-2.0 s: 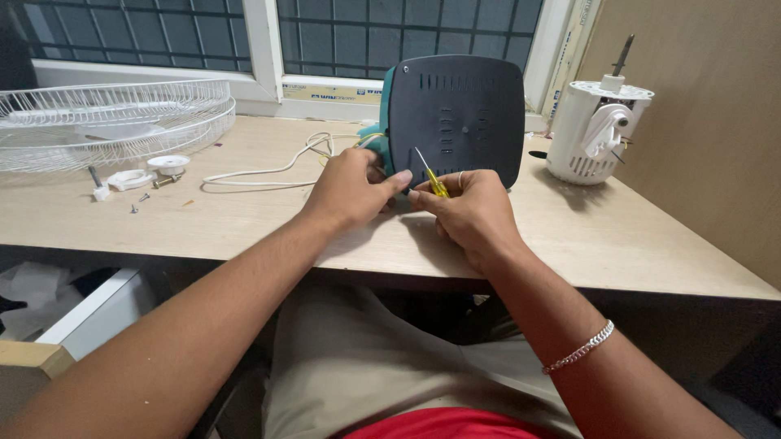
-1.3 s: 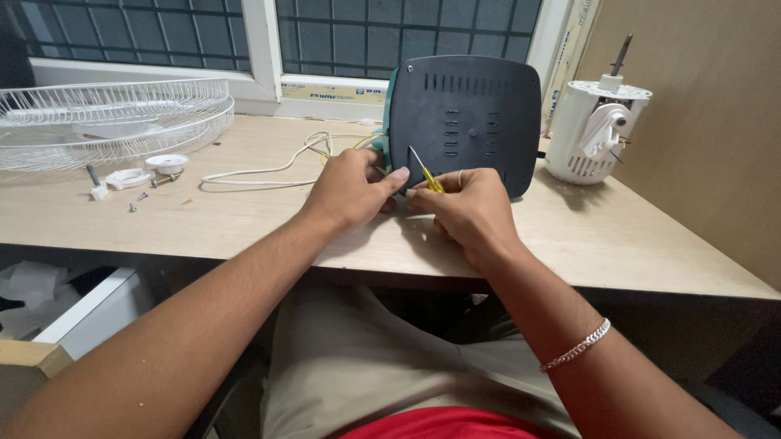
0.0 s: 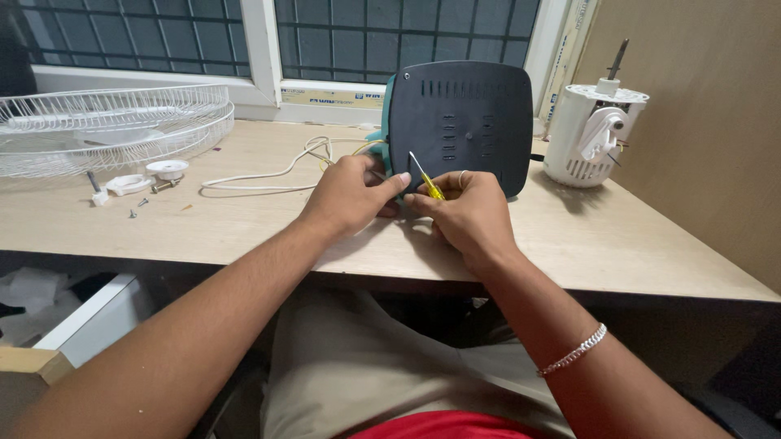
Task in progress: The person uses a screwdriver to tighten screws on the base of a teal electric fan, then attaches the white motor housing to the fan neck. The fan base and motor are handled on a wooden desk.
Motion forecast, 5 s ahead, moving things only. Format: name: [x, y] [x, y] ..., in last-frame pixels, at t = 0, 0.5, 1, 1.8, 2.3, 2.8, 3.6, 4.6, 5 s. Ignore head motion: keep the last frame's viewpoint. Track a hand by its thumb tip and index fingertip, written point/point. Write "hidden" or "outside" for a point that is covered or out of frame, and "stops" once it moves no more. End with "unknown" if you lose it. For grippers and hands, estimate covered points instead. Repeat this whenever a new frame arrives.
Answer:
yellow-handled screwdriver: [431, 187] [456, 197] [440, 206] [439, 205] [439, 206] [451, 210] [449, 208] [449, 213] [446, 214]
left hand: [405, 178]/[396, 183] [402, 204]/[363, 153] [404, 210]/[383, 163] [405, 207]/[385, 173] stops
right hand: [408, 198]/[417, 200] [446, 211]/[464, 193] [449, 202]/[451, 208] [446, 201]/[452, 210] [442, 202]/[453, 203] [437, 205]/[447, 206] [434, 202]/[445, 206] [426, 212]/[435, 205] [417, 219]/[440, 199]

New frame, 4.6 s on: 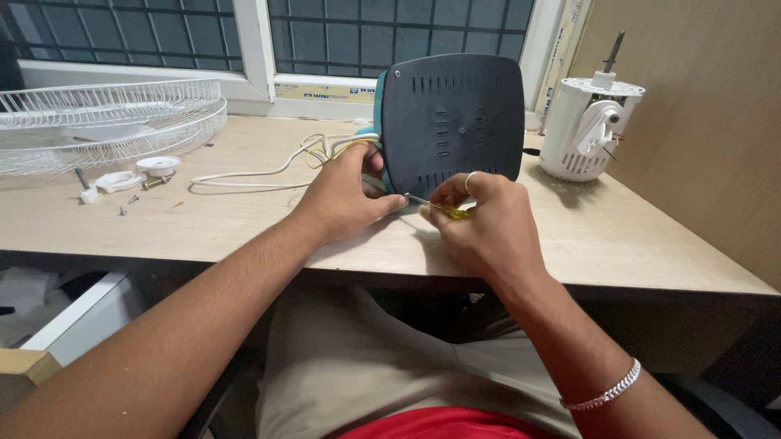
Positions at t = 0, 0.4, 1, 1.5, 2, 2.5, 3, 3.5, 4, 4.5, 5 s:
yellow-handled screwdriver: [444, 209] [442, 210] [439, 211] [440, 212] [444, 212] [439, 208] [433, 208] [432, 212] [430, 210] [425, 203] [429, 212]
left hand: [404, 203]/[382, 173] [404, 205]/[380, 173] [404, 204]/[381, 173] [406, 206]/[382, 175] [405, 205]/[383, 174] [406, 205]/[382, 173] [404, 205]/[382, 174] [405, 205]/[378, 171] [402, 201]/[378, 175] [419, 207]/[417, 188] [412, 206]/[410, 196]
right hand: [421, 207]/[430, 200] [412, 215]/[436, 194] [414, 220]/[434, 201] [415, 220]/[439, 191] [416, 207]/[432, 197] [423, 203]/[434, 197] [417, 204]/[425, 194] [412, 224]/[430, 202] [422, 208]/[429, 209] [405, 206]/[433, 193] [411, 223]/[426, 184]

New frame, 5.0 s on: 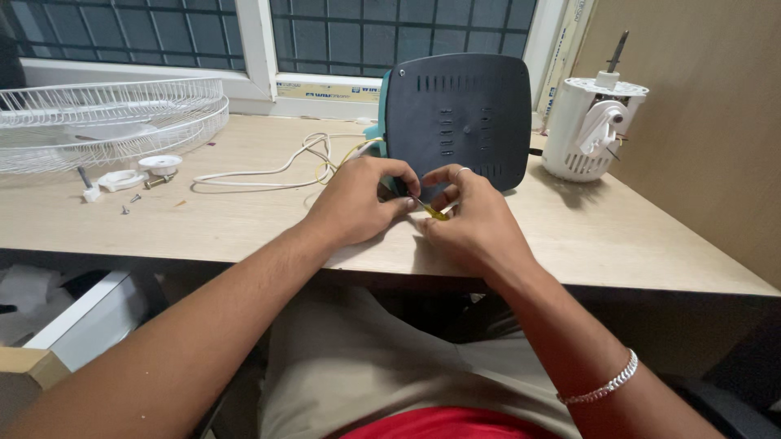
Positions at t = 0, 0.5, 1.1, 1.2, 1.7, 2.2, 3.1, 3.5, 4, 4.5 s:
yellow-handled screwdriver: [432, 211] [442, 204] [450, 207] [450, 206] [433, 205] [438, 209] [442, 211] [442, 213] [443, 211] [436, 210]
left hand: [414, 205]/[412, 194] [405, 199]/[408, 184] [407, 203]/[409, 187] [408, 203]/[408, 188] [407, 213]/[411, 192] [412, 216]/[413, 193] [417, 211]/[408, 193] [410, 212]/[363, 196] [410, 214]/[368, 194] [409, 213]/[371, 192]
right hand: [413, 222]/[429, 182] [431, 208]/[428, 190] [434, 199]/[433, 198] [434, 198]/[434, 199] [438, 193]/[440, 204] [429, 203]/[439, 204] [413, 206]/[449, 196] [427, 211]/[436, 203] [419, 211]/[440, 203] [429, 210]/[439, 219]

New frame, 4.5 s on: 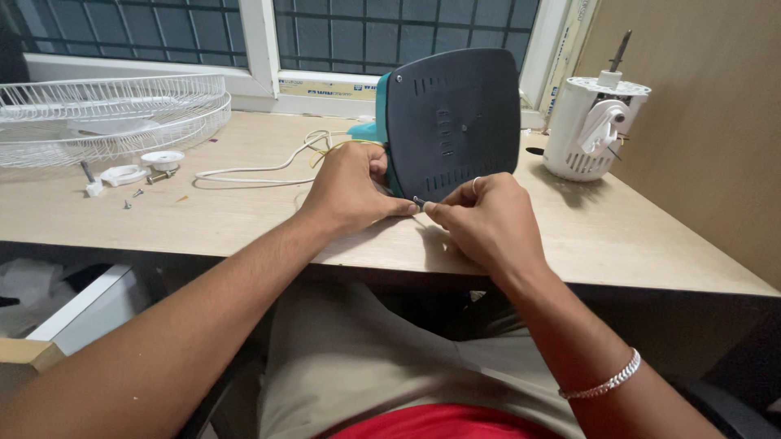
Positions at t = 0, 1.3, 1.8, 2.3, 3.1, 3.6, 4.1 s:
teal fan base with black bottom plate: [449, 123] [445, 123] [463, 126] [467, 128] [451, 125] stops
small metal screw: [416, 199] [414, 199] [411, 205] [409, 206] [402, 197] stops
left hand: [411, 212]/[373, 190] [409, 175]/[391, 189] [409, 186]/[389, 188] [406, 182]/[389, 178] [403, 168]/[382, 194] [403, 164]/[387, 183] [401, 164]/[384, 182]
right hand: [430, 208]/[441, 218] [430, 210]/[435, 203] [428, 207]/[436, 213] [425, 216]/[438, 214] [416, 214]/[424, 202] [419, 201]/[427, 196] [424, 203]/[426, 206]

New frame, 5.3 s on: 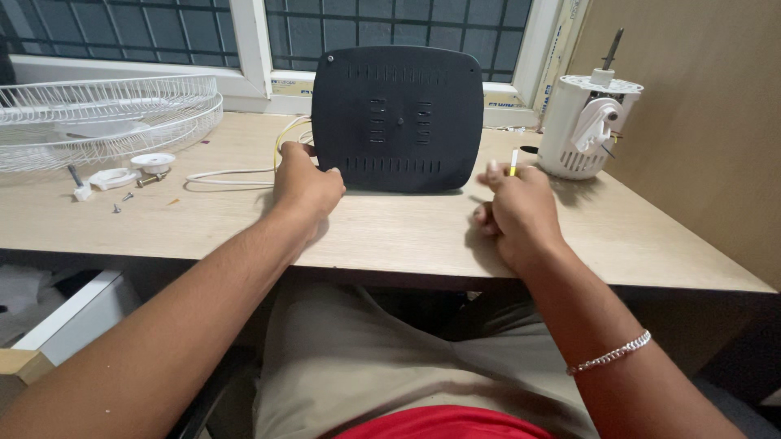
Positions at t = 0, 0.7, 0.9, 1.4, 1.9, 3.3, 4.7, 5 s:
yellow-handled screwdriver: [512, 171] [493, 170] [490, 170] [474, 177] [454, 189] [447, 192] stops
left hand: [335, 174]/[312, 155] [337, 170]/[298, 157] [346, 169]/[300, 158] [349, 168]/[288, 149] stops
right hand: [495, 166]/[482, 177] [472, 179]/[468, 172] [467, 179]/[464, 176] [450, 187]/[450, 184] [433, 205]/[435, 204] [430, 211]/[432, 207] stops

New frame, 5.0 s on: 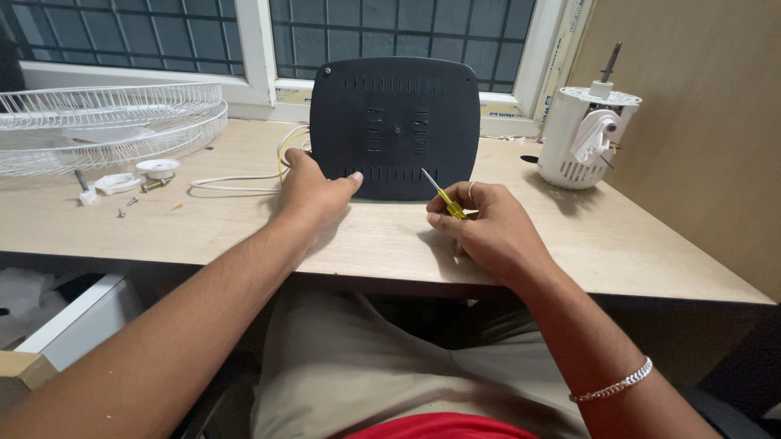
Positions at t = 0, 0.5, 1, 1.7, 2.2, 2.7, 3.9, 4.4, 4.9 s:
yellow-handled screwdriver: [448, 202] [448, 202] [446, 200] [441, 192] [306, 195] [314, 195] [470, 190] [439, 198] [482, 178]
small metal screw: [132, 201] [132, 201] [132, 201] [132, 201] [132, 201] [132, 201] [132, 201] [419, 216] hidden
left hand: [352, 178]/[289, 155] [354, 178]/[296, 155] [355, 176]/[302, 159] [374, 180]/[327, 182] [161, 188]/[110, 205] [153, 205]/[144, 200] [388, 165]/[396, 192] [401, 184]/[397, 192] [396, 166]/[397, 172]
right hand: [431, 220]/[432, 216] [432, 221]/[433, 217] [430, 218]/[430, 217] [417, 193]/[426, 201] [275, 207]/[293, 226] [285, 203]/[296, 227] [443, 204]/[441, 206] [419, 222]/[421, 214] [453, 196]/[451, 201]

